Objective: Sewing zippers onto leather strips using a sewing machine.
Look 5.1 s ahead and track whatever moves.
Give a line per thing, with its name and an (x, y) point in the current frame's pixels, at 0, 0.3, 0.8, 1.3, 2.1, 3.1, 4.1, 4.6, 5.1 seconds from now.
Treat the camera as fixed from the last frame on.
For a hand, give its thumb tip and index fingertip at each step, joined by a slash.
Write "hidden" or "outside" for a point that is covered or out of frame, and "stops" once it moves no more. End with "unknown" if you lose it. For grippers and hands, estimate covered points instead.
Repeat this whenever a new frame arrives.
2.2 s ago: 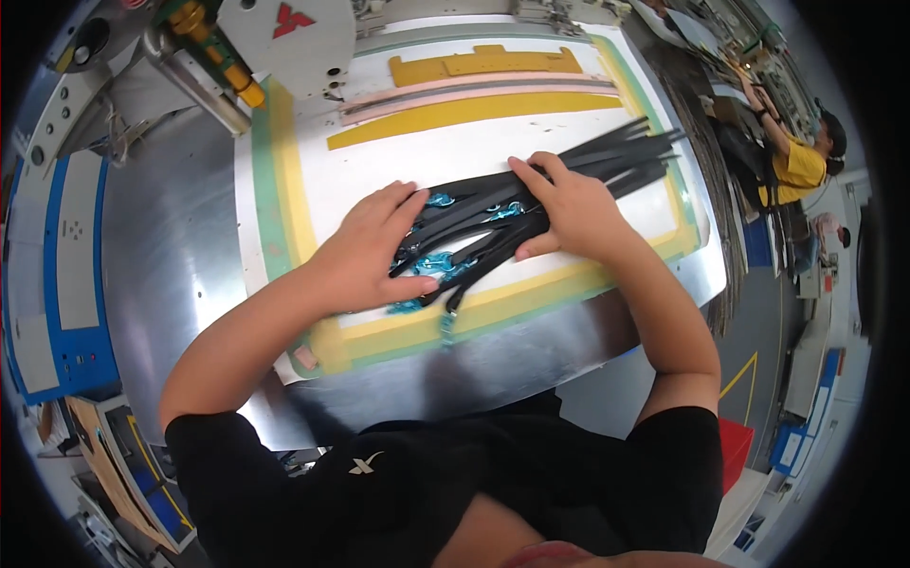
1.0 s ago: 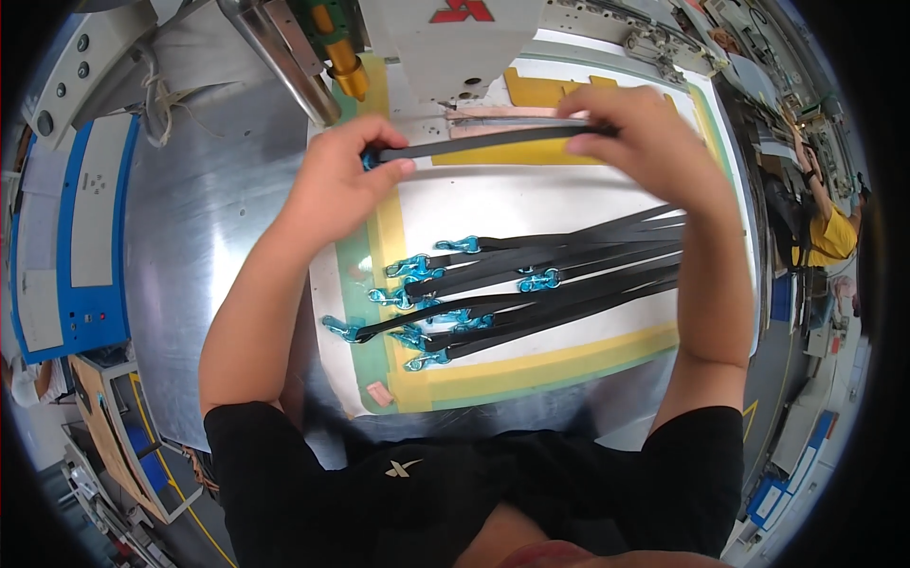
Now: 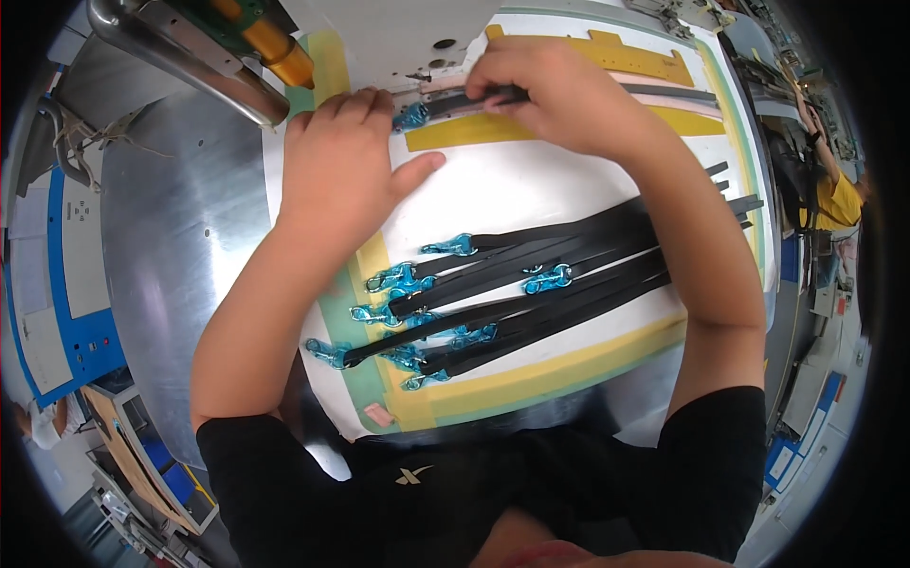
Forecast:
black strap with blue clasp: (604, 89) (599, 86) (596, 84) (609, 86) (536, 85) (578, 88) (585, 88) stops
small black thread snips: (509, 98) (509, 102) (487, 107) (482, 108) hidden hidden (500, 129) (486, 126) (486, 133)
left hand: (423, 159)/(380, 97) (411, 134)/(425, 100) (387, 129)/(419, 100) (390, 132)/(422, 96) (379, 129)/(413, 95) (380, 142)/(403, 102) (438, 163)/(423, 111) (437, 168)/(418, 114) (439, 170)/(415, 98)
right hand: (497, 107)/(483, 97) (503, 99)/(474, 95) (496, 96)/(462, 99) (484, 101)/(464, 91) (556, 83)/(577, 61) (718, 97)/(721, 92) (489, 126)/(472, 104) stops

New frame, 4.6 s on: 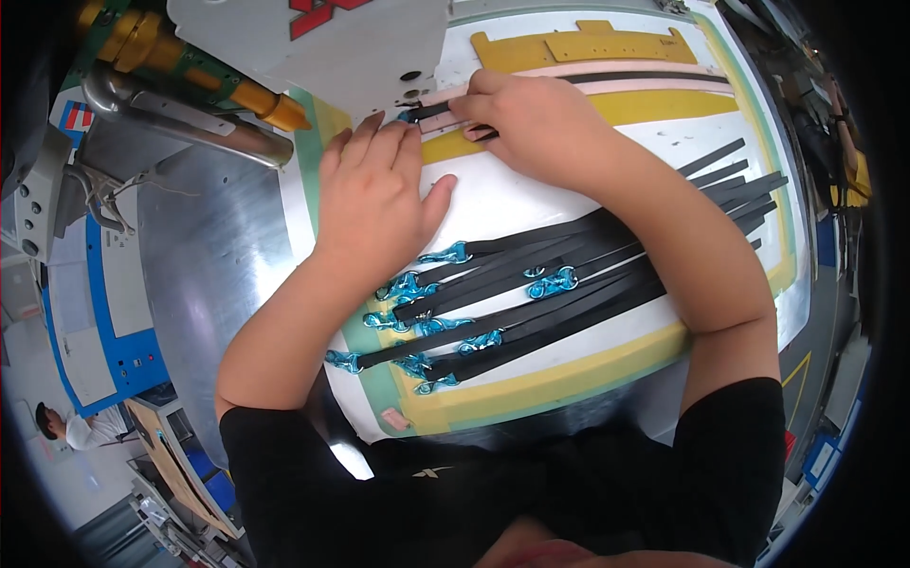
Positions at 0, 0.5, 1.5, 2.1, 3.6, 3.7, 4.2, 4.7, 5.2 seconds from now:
black strap with blue clasp: (583, 78) (581, 80) (579, 80) (572, 79) (558, 83) (555, 82) (536, 81) (537, 73) (516, 74)
small black thread snips: (485, 133) (486, 140) (487, 140) (483, 141) (575, 110) (562, 110) hidden hidden hidden
left hand: (440, 180)/(415, 130) (444, 181)/(412, 115) (443, 180)/(409, 115) (442, 180)/(405, 115) (452, 172)/(420, 116) (459, 170)/(427, 115) (504, 155)/(452, 104) (524, 143)/(470, 85) (544, 139)/(484, 82)
right hand: (488, 129)/(471, 114) (493, 130)/(475, 114) (485, 136)/(466, 112) (486, 133)/(468, 114) (580, 112)/(557, 88) (580, 105)/(547, 90) (570, 99)/(533, 90) (626, 87)/(590, 74) (611, 87)/(575, 75)

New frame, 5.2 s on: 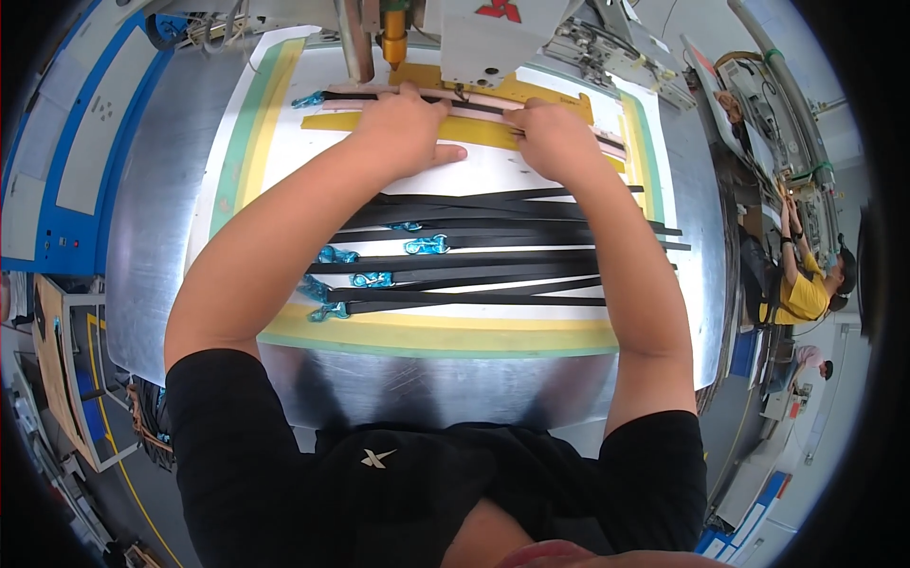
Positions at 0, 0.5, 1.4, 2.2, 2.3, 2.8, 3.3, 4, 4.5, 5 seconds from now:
black strap with blue clasp: (462, 104) (464, 103) (428, 100) (427, 101) (425, 101) (420, 101) (417, 98) (409, 99) (421, 100) (413, 101)
left hand: (462, 152)/(438, 103) (488, 158)/(457, 106) (508, 168)/(478, 110) (527, 175)/(495, 112) (525, 174)/(494, 115) (538, 180)/(510, 120) (552, 180)/(527, 123) (489, 160)/(457, 108) (289, 128)/(262, 99) (291, 126)/(265, 100)
right hand: (530, 133)/(508, 119) (557, 136)/(528, 123) (559, 138)/(532, 124) (591, 150)/(566, 134) (587, 150)/(564, 134) (576, 148)/(552, 132) (578, 152)/(554, 132) (570, 149)/(548, 128) (578, 153)/(560, 132) (557, 132)/(551, 114)

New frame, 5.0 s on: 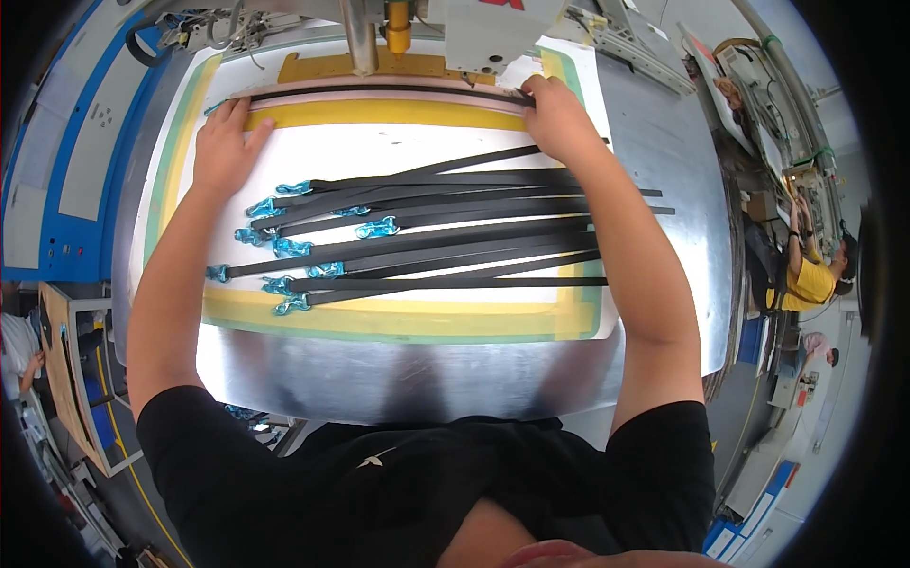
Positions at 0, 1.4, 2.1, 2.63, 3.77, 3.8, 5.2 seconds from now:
black strap with blue clasp: (381, 88) (387, 86) (430, 98) (432, 99) (438, 100) (434, 99) (427, 100)
bundle of black straps with blue clasps: (424, 231) (435, 235) (404, 230) stops
small black thread snips: hidden hidden (419, 125) (383, 128) stops
left hand: (265, 122)/(241, 99) (275, 125)/(267, 96) (331, 156)/(337, 108) (318, 151)/(317, 104) (328, 152)/(318, 100) stops
right hand: (532, 110)/(526, 92) (475, 268)/(486, 182) (399, 136)/(408, 111) (382, 131)/(377, 104) (381, 126)/(370, 106) stops

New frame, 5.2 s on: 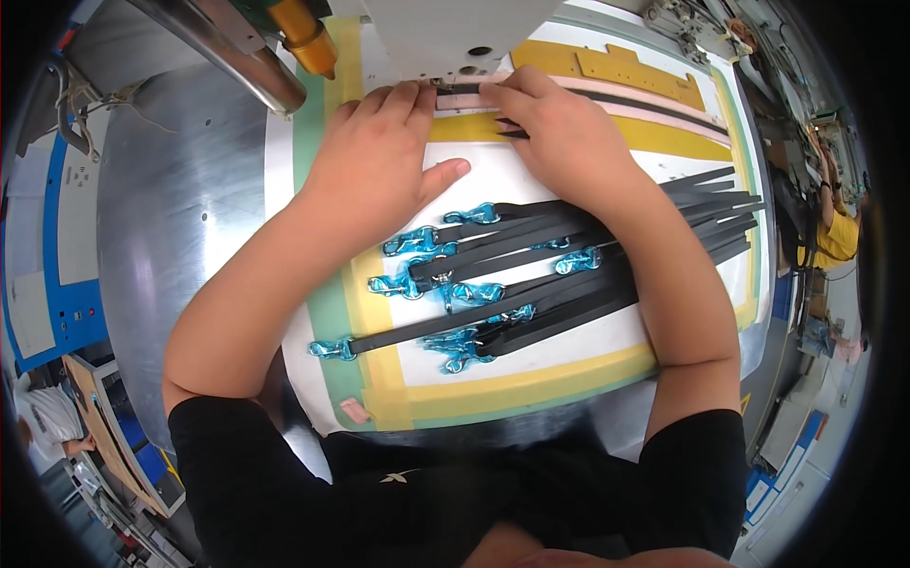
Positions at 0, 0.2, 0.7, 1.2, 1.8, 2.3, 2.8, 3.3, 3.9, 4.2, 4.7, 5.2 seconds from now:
black strap with blue clasp: (583, 94) (583, 92) (601, 97) (575, 93) (557, 87) (550, 79) (534, 77) (523, 75) (497, 75) (487, 71) (464, 72) (462, 73)
left hand: (458, 161)/(422, 88) (456, 158)/(422, 84) (457, 161)/(433, 85) (457, 156)/(429, 92) (498, 148)/(455, 88) (517, 150)/(470, 79) (549, 150)/(491, 78) (560, 147)/(505, 75) (591, 158)/(539, 79) (588, 149)/(536, 76) (594, 150)/(549, 78) (607, 148)/(570, 79)
right hand: (518, 127)/(493, 93) (515, 127)/(490, 92) (516, 121)/(488, 93) (584, 113)/(554, 100) (578, 111)/(542, 94) (617, 115)/(584, 89) (607, 109)/(574, 88) (639, 110)/(613, 94) (628, 110)/(596, 91) (650, 115)/(615, 94) (674, 120)/(641, 98) (661, 113)/(629, 93)

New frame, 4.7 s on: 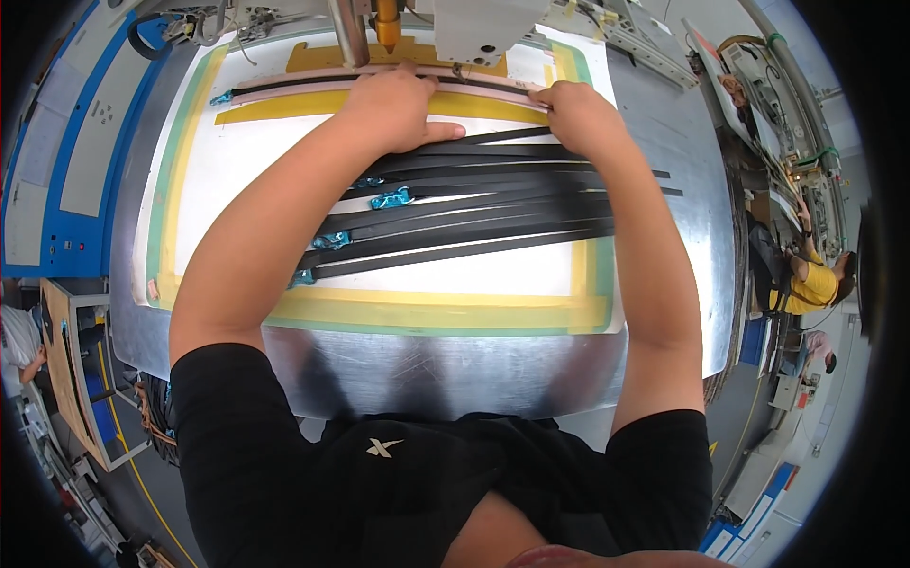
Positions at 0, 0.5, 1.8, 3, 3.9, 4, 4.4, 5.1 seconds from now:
black strap with blue clasp: (363, 77) (357, 77) (343, 76) (291, 147) (275, 224) (274, 222) (505, 81) (564, 218)
bundle of black straps with blue clasps: (422, 206) (422, 206) (419, 211) (399, 210) (399, 210) (399, 210) (399, 210) (426, 212)
small black thread snips: hidden hidden hidden (521, 168) (426, 132) (426, 135) hidden hidden
left hand: (459, 133)/(433, 81) (471, 132)/(450, 80) (448, 137)/(434, 85) (123, 215)/(125, 247) (132, 316)/(137, 346) (133, 303)/(139, 335) (223, 170)/(226, 147) (284, 172)/(286, 157)
right hand: (564, 114)/(534, 99) (545, 106)/(518, 93) (502, 226)/(501, 150) (505, 175)/(510, 141) (424, 138)/(417, 120) (425, 149)/(421, 132) (736, 111)/(723, 90) (642, 333)/(654, 314)

